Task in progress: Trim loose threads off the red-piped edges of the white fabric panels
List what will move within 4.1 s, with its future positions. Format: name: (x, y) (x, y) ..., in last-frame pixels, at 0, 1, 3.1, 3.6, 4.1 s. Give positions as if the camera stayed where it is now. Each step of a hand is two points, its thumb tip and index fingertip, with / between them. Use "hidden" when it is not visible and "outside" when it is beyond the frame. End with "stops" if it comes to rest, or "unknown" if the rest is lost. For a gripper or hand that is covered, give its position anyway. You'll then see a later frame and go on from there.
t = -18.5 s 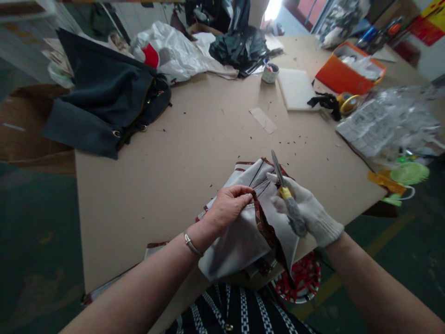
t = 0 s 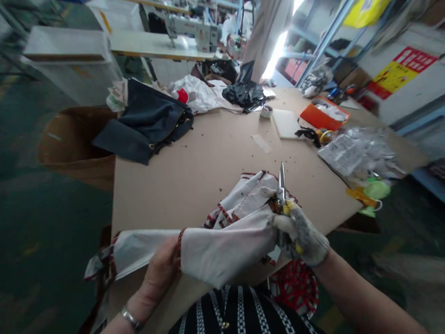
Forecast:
yellow-handled scissors: hidden (287, 241) hidden (300, 187) (276, 246)
white red-piped fabric panel: (226, 249) (262, 198) (262, 198) hidden hidden
white red-piped fabric panel: (140, 250) (172, 261) (279, 238) (271, 202) (271, 202)
white red-piped fabric panel: hidden hidden (149, 270) (165, 264) (167, 263)
left hand: (178, 248)/(187, 240) (251, 224)/(250, 228) (207, 260)/(211, 261) (249, 221)/(248, 225) (248, 223)/(248, 226)

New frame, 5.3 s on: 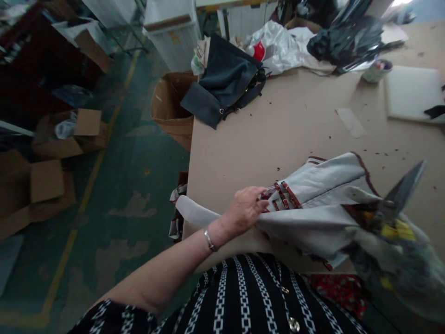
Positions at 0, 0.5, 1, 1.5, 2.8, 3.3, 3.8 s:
yellow-handled scissors: hidden hidden (344, 239) (328, 240) hidden hidden (342, 239)
white red-piped fabric panel: (309, 229) (395, 224) (347, 188) (347, 188) (347, 188) (347, 188) hidden
white red-piped fabric panel: (202, 216) (211, 207) (240, 211) (238, 212) (294, 235) (398, 224) (348, 197)
white red-piped fabric panel: hidden hidden (204, 209) (204, 209) (196, 210) (212, 209) (220, 211)
left hand: (272, 205)/(271, 198) (284, 223)/(281, 229) (296, 203)/(297, 206) (298, 205)/(299, 208) (239, 230)/(233, 233) (289, 225)/(283, 231) (303, 203)/(299, 208)

